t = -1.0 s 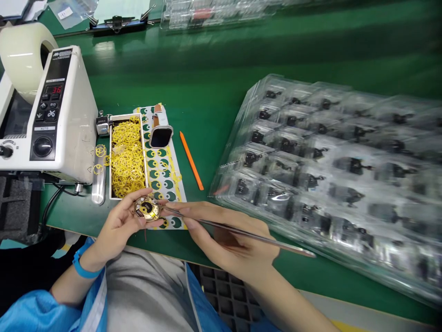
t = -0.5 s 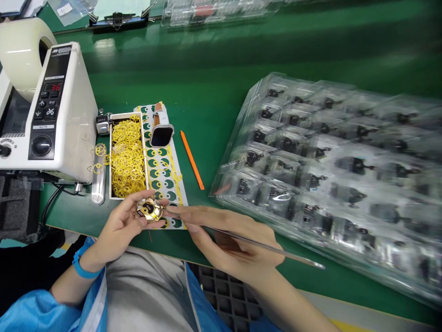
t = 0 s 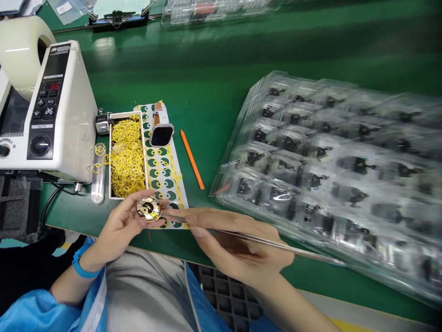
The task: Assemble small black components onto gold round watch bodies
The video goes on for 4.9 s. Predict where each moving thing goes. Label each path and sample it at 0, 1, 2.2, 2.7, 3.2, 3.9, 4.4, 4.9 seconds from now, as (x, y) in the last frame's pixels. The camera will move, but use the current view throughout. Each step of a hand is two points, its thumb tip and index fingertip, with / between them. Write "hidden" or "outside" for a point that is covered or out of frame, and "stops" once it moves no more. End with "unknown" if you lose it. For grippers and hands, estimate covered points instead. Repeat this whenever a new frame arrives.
gold round watch body: (148, 208) (146, 214) (148, 222) (148, 222) (149, 207) (151, 212) stops
long metal tweezers: (251, 239) (245, 240) (284, 227) (280, 225) (244, 233) (230, 242) (230, 235) (241, 249)
left hand: (152, 219)/(156, 192) (151, 211)/(154, 200) (153, 215)/(157, 212) (158, 217)/(159, 212) (150, 216)/(153, 189) (152, 222)/(158, 194) (153, 223)/(160, 196) (152, 219)/(154, 200)
right hand: (188, 224)/(181, 226) (183, 224)/(172, 222) (214, 215)/(211, 209) (211, 214)/(207, 208) (184, 222)/(178, 218) (178, 226)/(166, 228) (179, 225)/(167, 227) (182, 228)/(169, 232)

